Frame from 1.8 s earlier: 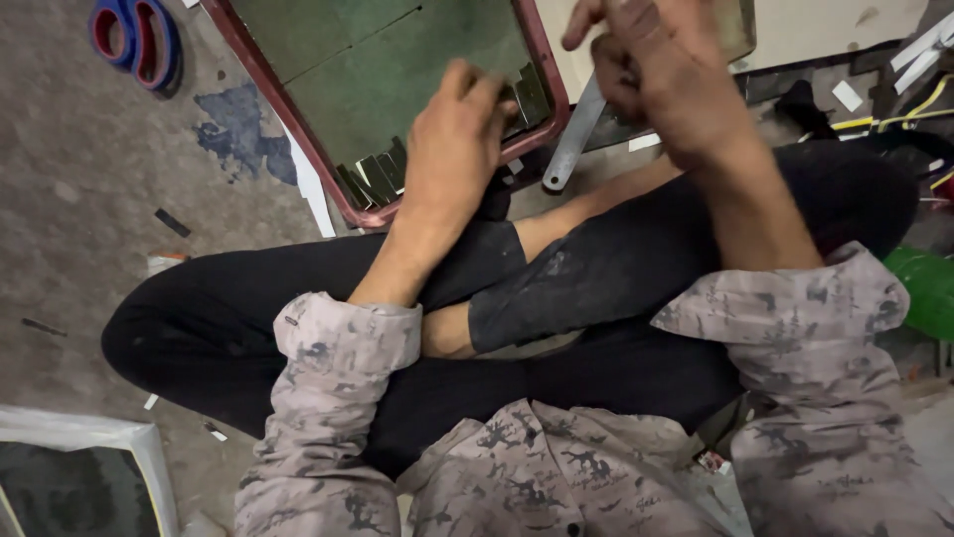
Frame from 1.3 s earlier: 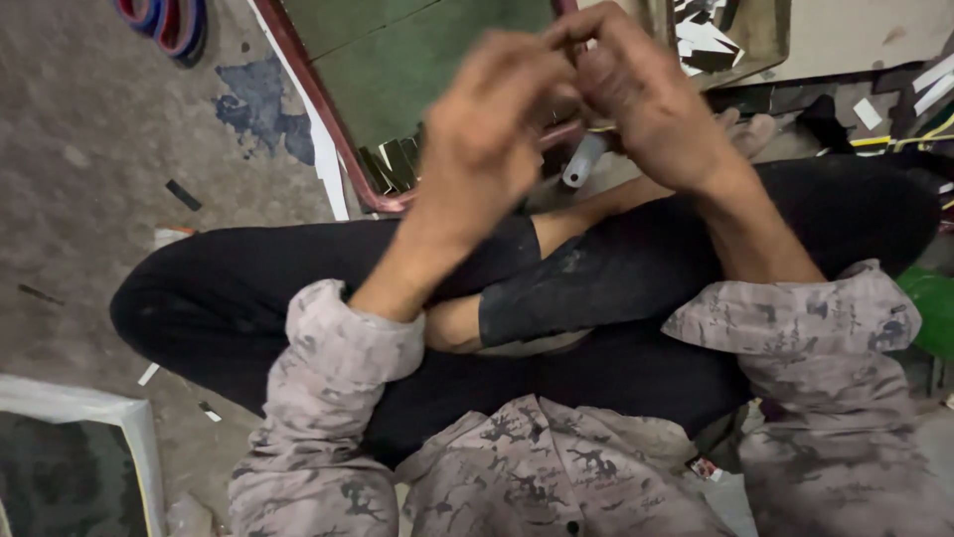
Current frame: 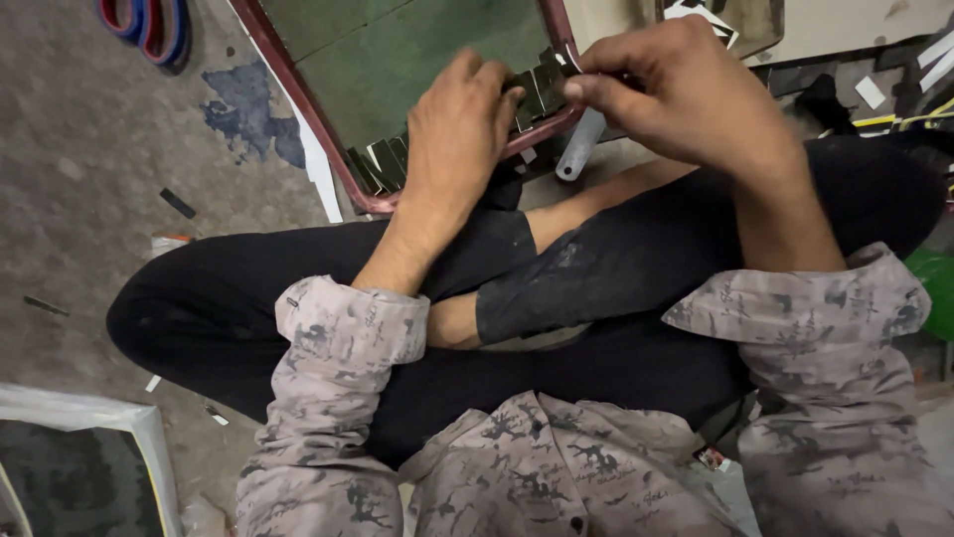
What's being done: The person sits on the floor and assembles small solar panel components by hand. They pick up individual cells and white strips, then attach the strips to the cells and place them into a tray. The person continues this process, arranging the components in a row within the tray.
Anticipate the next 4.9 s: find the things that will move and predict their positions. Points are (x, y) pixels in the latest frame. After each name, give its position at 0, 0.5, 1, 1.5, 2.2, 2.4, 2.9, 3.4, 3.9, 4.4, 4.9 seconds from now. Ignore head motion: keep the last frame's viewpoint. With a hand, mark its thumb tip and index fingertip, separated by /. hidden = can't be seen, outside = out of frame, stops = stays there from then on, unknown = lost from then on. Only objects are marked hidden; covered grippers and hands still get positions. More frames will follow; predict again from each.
small black-and-white strip: (569, 67) (543, 112) (510, 105) hidden hidden hidden hidden hidden hidden hidden hidden
left hand: (520, 91)/(504, 84) (528, 97)/(532, 82) (507, 92)/(496, 74) (549, 108)/(538, 59) (546, 121)/(548, 97) (549, 126)/(549, 93) (500, 133)/(492, 108) (474, 100)/(472, 90) (485, 107)/(477, 85) (557, 134)/(559, 99) (513, 107)/(518, 58)
right hand: (573, 88)/(576, 81) (561, 132)/(544, 114) (576, 62)/(597, 50) outside/(587, 85) (607, 61)/(507, 48) (593, 65)/(506, 42) (548, 91)/(522, 137) (580, 69)/(569, 79) outside/(574, 14) (604, 12)/outside (540, 94)/(533, 84)

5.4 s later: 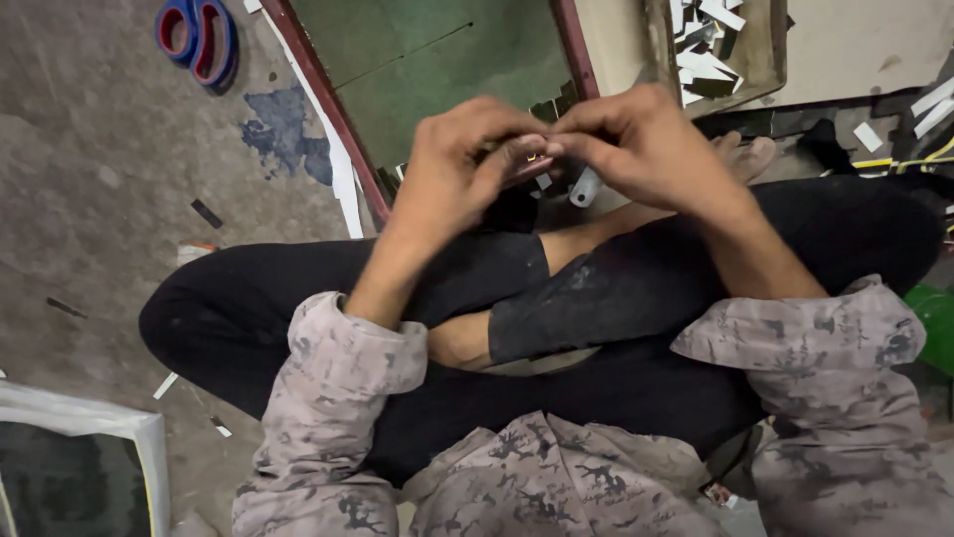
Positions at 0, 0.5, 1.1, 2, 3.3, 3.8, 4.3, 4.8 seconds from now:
small black-and-white strip: (546, 137) (503, 135) hidden hidden hidden hidden hidden hidden
left hand: (528, 141)/(536, 126) (502, 130)/(489, 102) (476, 130)/(484, 125) (569, 186)/(559, 166) (475, 156)/(477, 141) (495, 131)/(489, 87) (574, 187)/(579, 158) (540, 161)/(530, 120)
right hand: (557, 140)/(547, 137) (574, 107)/(561, 100) (626, 48)/(603, 98) (594, 98)/(537, 61) (568, 114)/(560, 136) (629, 107)/(562, 48) (611, 105)/(539, 74) (549, 180)/(546, 181)

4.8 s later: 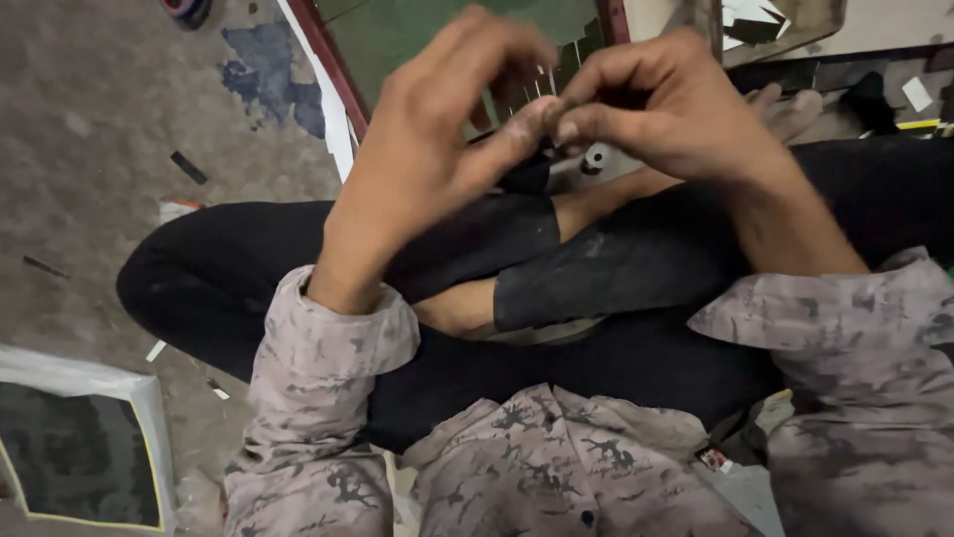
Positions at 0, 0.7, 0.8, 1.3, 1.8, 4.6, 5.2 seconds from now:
red-rimmed green tray: (447, 30) (447, 30) (447, 30) (447, 30) (447, 30) outside outside
left hand: (554, 111)/(542, 60) (542, 105)/(547, 82) (510, 95)/(517, 87) (479, 86)/(469, 56) (597, 129)/(601, 96) (382, 34)/outside (549, 92)/(549, 39)
right hand: (561, 135)/(558, 136) (553, 109)/(560, 103) (546, 121)/(547, 116) (619, 24)/(606, 97) (652, 30)/(619, 41) unknown

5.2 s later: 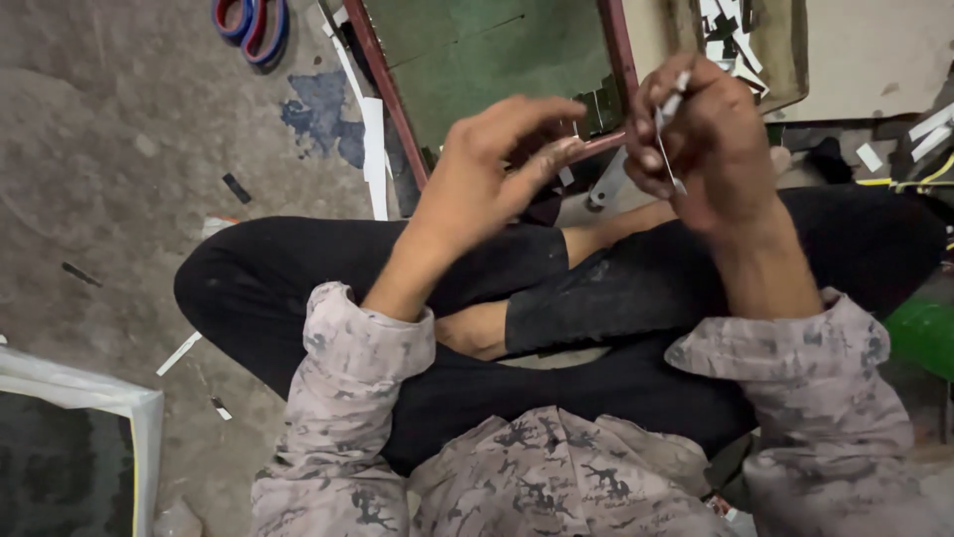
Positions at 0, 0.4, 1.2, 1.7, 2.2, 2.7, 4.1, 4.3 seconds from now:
bunch of black-and-white strips: (669, 131) (755, 147) hidden hidden hidden hidden hidden hidden
left hand: (567, 149)/(569, 108) (569, 177)/(548, 145) (549, 162)/(549, 148) (524, 128)/(509, 119) (543, 121)/(545, 123) (490, 123)/(499, 106) (483, 117)/(483, 107) (492, 141)/(496, 135)
right hand: (683, 116)/(669, 112) (797, 51)/(761, 138) (589, 158)/(573, 122) (590, 163)/(576, 138) (575, 141)/(569, 133) (596, 115)/(623, 153) (626, 90)/(623, 92) (620, 93)/(616, 90)

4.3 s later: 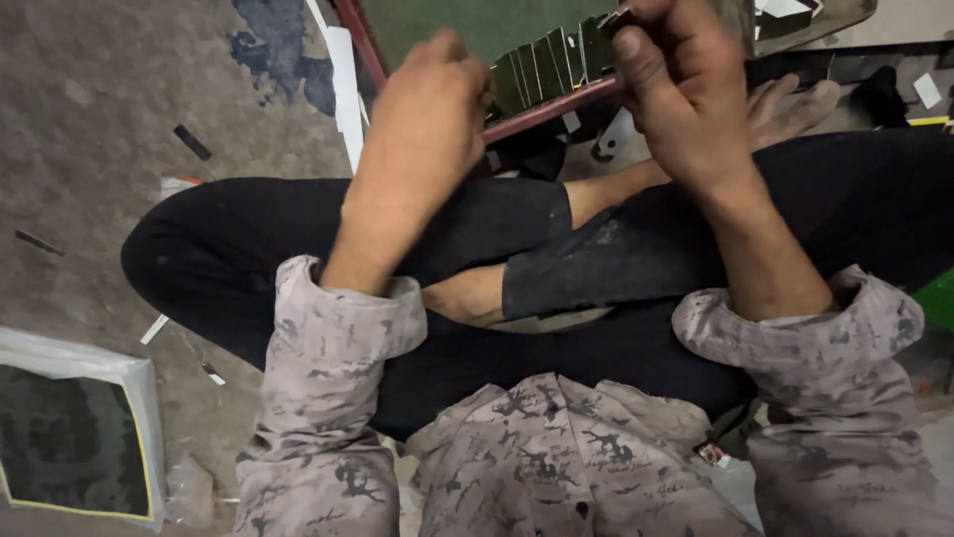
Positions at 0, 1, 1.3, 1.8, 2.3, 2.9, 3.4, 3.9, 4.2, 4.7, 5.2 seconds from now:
red-rimmed green tray: (484, 18) (484, 18) (484, 18) (473, 22) outside stops
small black-and-white strip: hidden (571, 50) (577, 57) (604, 55) outside hidden hidden hidden hidden hidden hidden
small black-and-white strip: hidden hidden hidden hidden hidden outside outside outside (566, 35) hidden hidden
left hand: (475, 99)/(479, 92) (477, 77)/(467, 42) (444, 61)/(444, 29) (345, 43)/outside outside outside (536, 9)/outside outside outside outside outside
right hand: (624, 35)/(618, 32) (585, 61)/(578, 57) (591, 67)/(582, 56) (617, 69)/(629, 78) (684, 27)/(683, 34) (672, 6)/(670, 21) outside (667, 15)/outside (667, 11)/outside outside (683, 19)/(668, 6)

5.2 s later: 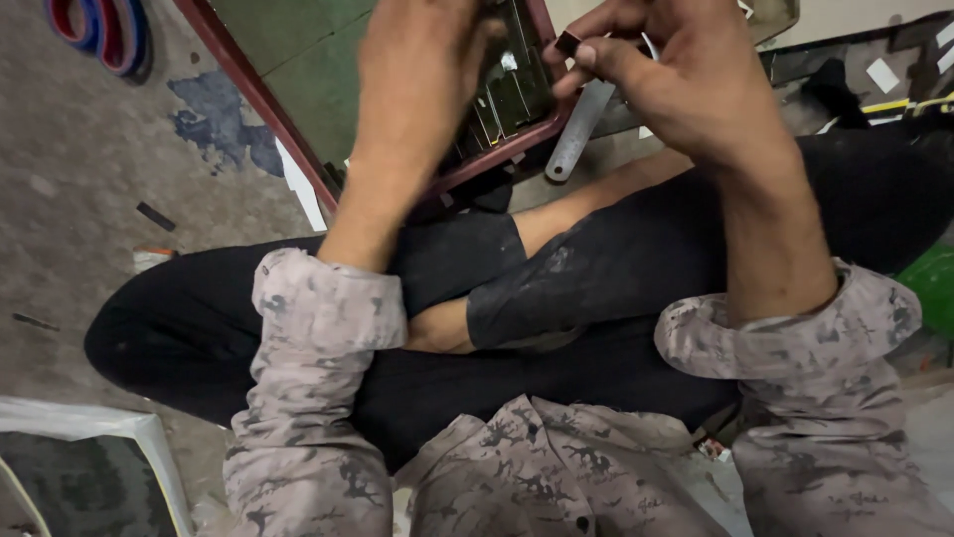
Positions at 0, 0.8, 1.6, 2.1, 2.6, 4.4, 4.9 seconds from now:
left hand: (486, 31)/outside (493, 33)/(471, 14) (528, 52)/(522, 25) unknown
right hand: (591, 40)/(575, 30) outside/(635, 64) (570, 48)/(548, 50) (641, 7)/(634, 65) outside/(613, 86) (550, 61)/(547, 63) unknown

